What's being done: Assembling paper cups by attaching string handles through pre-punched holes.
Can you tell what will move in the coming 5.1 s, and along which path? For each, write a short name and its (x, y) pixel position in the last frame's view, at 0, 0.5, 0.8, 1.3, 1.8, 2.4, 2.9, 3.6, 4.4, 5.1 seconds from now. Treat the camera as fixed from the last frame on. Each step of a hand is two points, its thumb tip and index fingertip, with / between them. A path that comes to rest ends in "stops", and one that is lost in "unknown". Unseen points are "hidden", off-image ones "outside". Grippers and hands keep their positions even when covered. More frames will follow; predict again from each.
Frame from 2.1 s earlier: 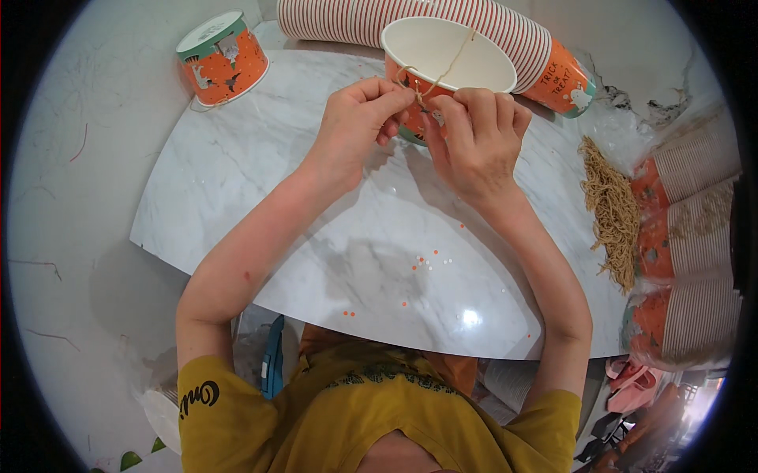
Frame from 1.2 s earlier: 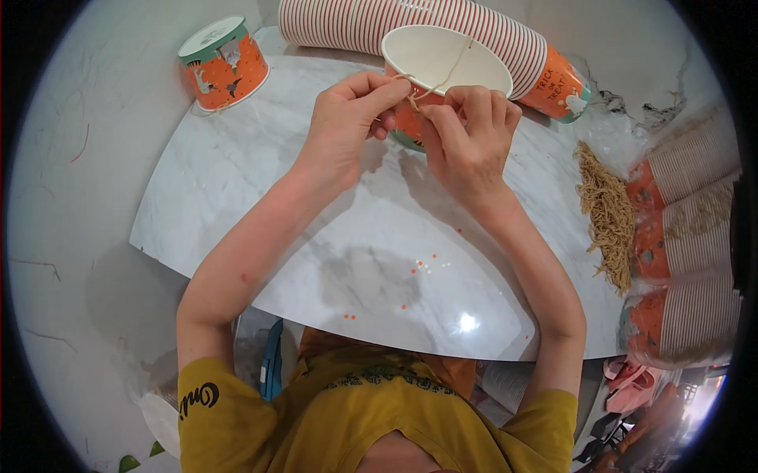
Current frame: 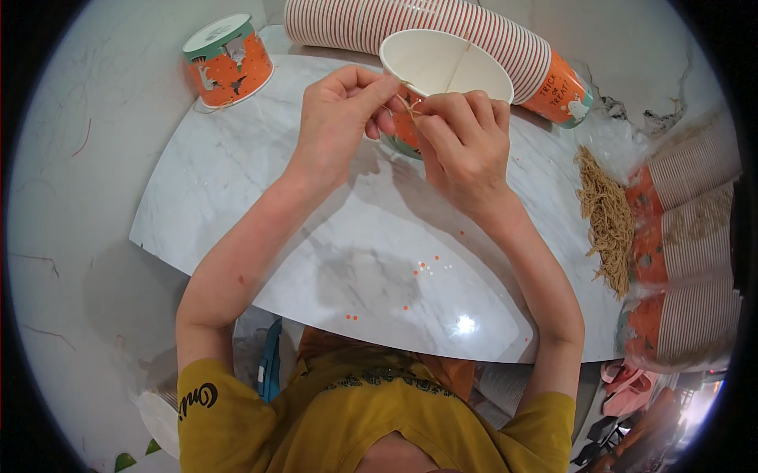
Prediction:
piece of tan twine: (415, 110) (406, 124) (401, 123) (424, 110) (434, 117) (439, 120) (440, 123) (470, 111) (425, 139) (421, 139)
left hand: (395, 80)/(394, 92) (394, 81)/(390, 94) (394, 84)/(390, 99) (402, 86)/(399, 82) (414, 129)/(429, 105) (410, 126)/(416, 118) (422, 135)/(428, 125) (399, 123)/(407, 114) (407, 125)/(409, 133) (417, 130)/(424, 134)
right hand: (426, 130)/(429, 129) (422, 142)/(423, 139) (419, 149)/(419, 146) (434, 130)/(434, 118) (445, 128)/(449, 103) (454, 130)/(449, 106) (456, 131)/(458, 97) (492, 125)/(490, 103) (445, 155)/(444, 143) (442, 159)/(435, 145)

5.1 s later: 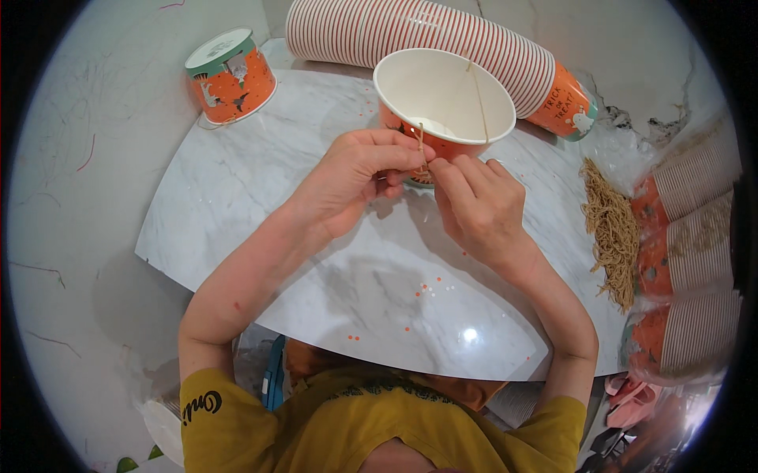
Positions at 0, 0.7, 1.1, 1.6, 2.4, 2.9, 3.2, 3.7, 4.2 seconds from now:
orange Halloween paper cup: (442, 115) (440, 118) (448, 116) (418, 113) (410, 103) (414, 110) (417, 110) (427, 115) (403, 118)
orange Halloween paper cup: (230, 77) (230, 77) (230, 77) (230, 77) (230, 77) (230, 77) (230, 77) (246, 80) (255, 91)
piece of tan twine: (424, 161) (413, 179) (411, 167) (449, 145) (417, 152) (452, 148) (430, 166) (438, 173) (413, 185)
left hand: (419, 152)/(427, 156) (403, 140)/(407, 147) (390, 139)/(401, 88) (391, 120)/(368, 108) (373, 117)/(378, 97) (351, 111)/(370, 93) (280, 48)/(286, 31) (242, 53)/(244, 50) (267, 63)/(268, 60)
right hand: (445, 180)/(438, 166) (437, 200)/(439, 194) (438, 188)/(428, 171) (464, 152)/(474, 153) (478, 166)/(459, 136) (509, 137)/(497, 96) (497, 134)/(487, 111) (490, 136)/(486, 124) (474, 143)/(465, 131)

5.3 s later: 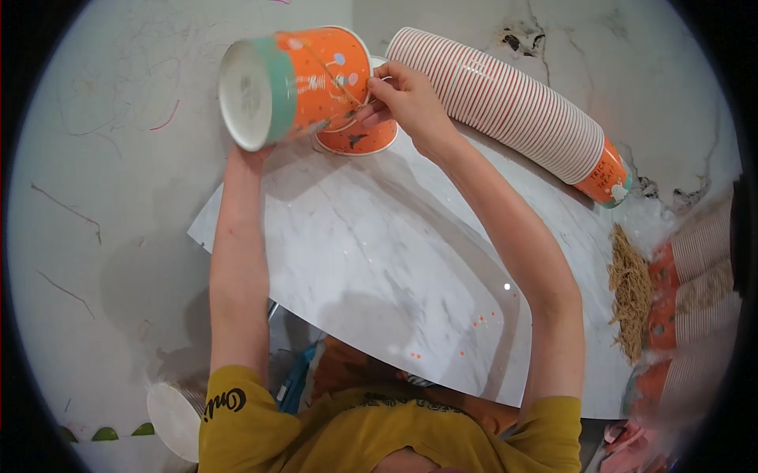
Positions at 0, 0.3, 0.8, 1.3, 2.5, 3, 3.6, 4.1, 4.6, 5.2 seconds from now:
orange Halloween paper cup: (298, 86) (326, 56) (341, 65) (352, 67) (455, 159) (343, 65) (311, 44) (348, 59) (363, 73) (371, 79)
piece of tan twine: (329, 73) (345, 84) (371, 113) (378, 113) hidden hidden hidden hidden hidden hidden
left hand: (262, 97)/(270, 79) (267, 74)/(289, 74) (273, 67)/(297, 71) (282, 65)/(304, 71) (376, 92)/(394, 99) (278, 70)/(309, 50) (273, 76)/(299, 71) (294, 66)/(313, 67) (310, 75)/(324, 80) (315, 73)/(326, 99)
right hand: (370, 79)/(365, 88) (385, 76)/(378, 84) (387, 100)/(376, 110) (393, 104)/(387, 113) (406, 49)/(405, 36) (447, 50)/(430, 67) (386, 29)/(381, 46) (408, 83)/(397, 95) (410, 108)/(400, 123) (416, 116)/(411, 129)

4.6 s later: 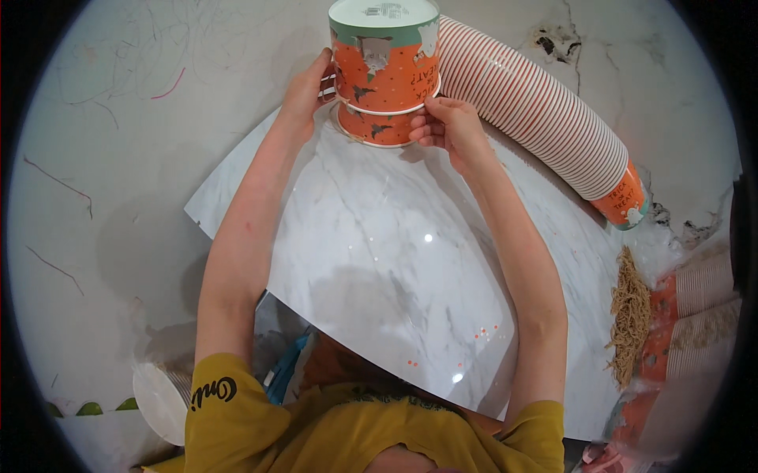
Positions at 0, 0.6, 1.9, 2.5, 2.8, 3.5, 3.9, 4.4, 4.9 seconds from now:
orange Halloween paper cup: (385, 54) (393, 62) (384, 82) (393, 82) (392, 81) (399, 81) stops
orange Halloween paper cup: (623, 199) (623, 199) (623, 199) (623, 199) (623, 199) (623, 199) (623, 199) (623, 204) (627, 219)
long stack of nested paper cups: (535, 104) (535, 104) (535, 104) (535, 104) (535, 104) (535, 104) (535, 104) (547, 117) (565, 132)
left hand: (326, 51)/(341, 58) (331, 50)/(341, 78) (335, 70)/(337, 106) (343, 72)/(343, 103) (349, 74)/(347, 106) (339, 50)/(340, 66) (425, 136)/(422, 129) (535, 198)/(553, 181) (612, 188)/(627, 174)
right hand: (431, 98)/(418, 113) (436, 107)/(429, 120) (421, 130)/(422, 138) (432, 126)/(434, 125) (432, 131)/(431, 126) (535, 170)/(532, 166) (637, 223)/(641, 222) (628, 225)/(628, 228) (629, 239)/(630, 241)

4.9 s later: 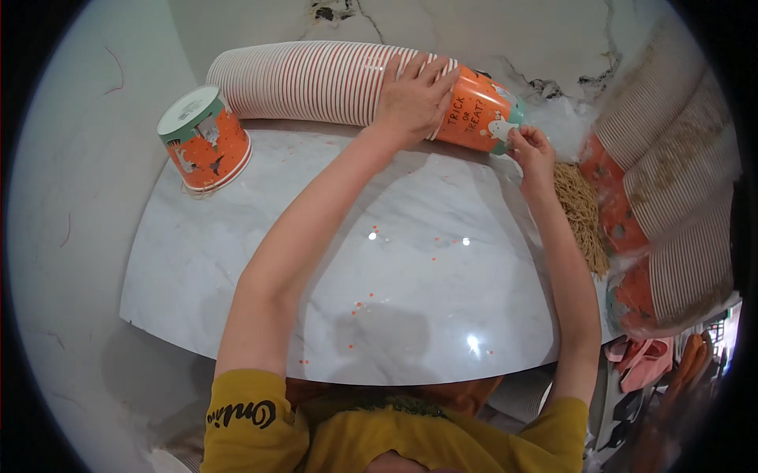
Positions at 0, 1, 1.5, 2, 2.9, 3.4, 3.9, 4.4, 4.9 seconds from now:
orange Halloween paper cup: (483, 112) (549, 141) (529, 152) (511, 159) (424, 144) (396, 140) (390, 131) stops
piece of tan twine: hidden hidden hidden hidden hidden hidden hidden (521, 170) (451, 194)
long stack of nested paper cups: (339, 82) (363, 80) (373, 78) (353, 77) stops
left hand: (450, 95)/(458, 72) (455, 87)/(457, 59) (462, 87)/(455, 58) (469, 124)/(465, 123) (382, 151)/(400, 124) (360, 137)/(366, 130) (361, 141)/(391, 121) (410, 187)/(441, 179) (438, 204)/(445, 180)
right hand: (512, 131)/(515, 132) (595, 167)/(593, 165) (570, 187)/(563, 179) (542, 193)/(533, 190) (463, 185)/(465, 176) (486, 189)/(485, 190) (528, 192)/(528, 189) (518, 183)/(518, 178) (466, 203)/(465, 201)

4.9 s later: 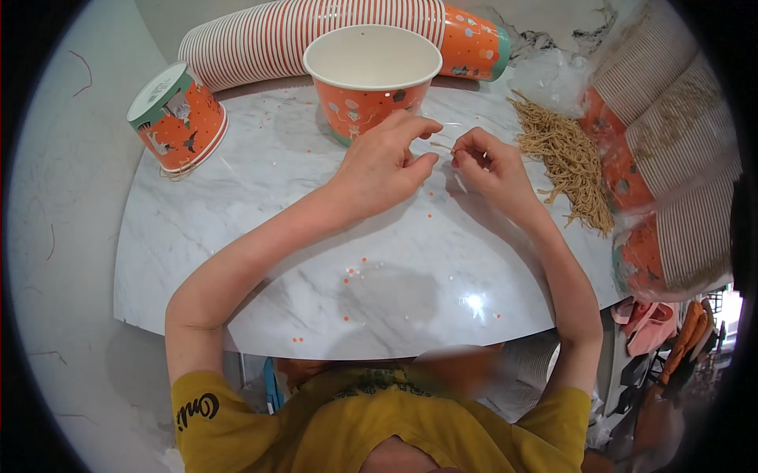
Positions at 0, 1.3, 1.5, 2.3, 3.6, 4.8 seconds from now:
piece of tan twine: (443, 147) (435, 121) (432, 121) (444, 131) (447, 132) (421, 172)
left hand: (430, 157)/(436, 131) (399, 150)/(383, 163) (412, 172)/(401, 178) (419, 172)/(413, 182) (421, 174)/(412, 177) (366, 100)/(380, 87)
right hand: (461, 156)/(459, 154) (563, 143)/(572, 138) (490, 132)/(489, 106) (434, 174)/(436, 164) (433, 177)/(435, 171) (403, 113)/(406, 126)

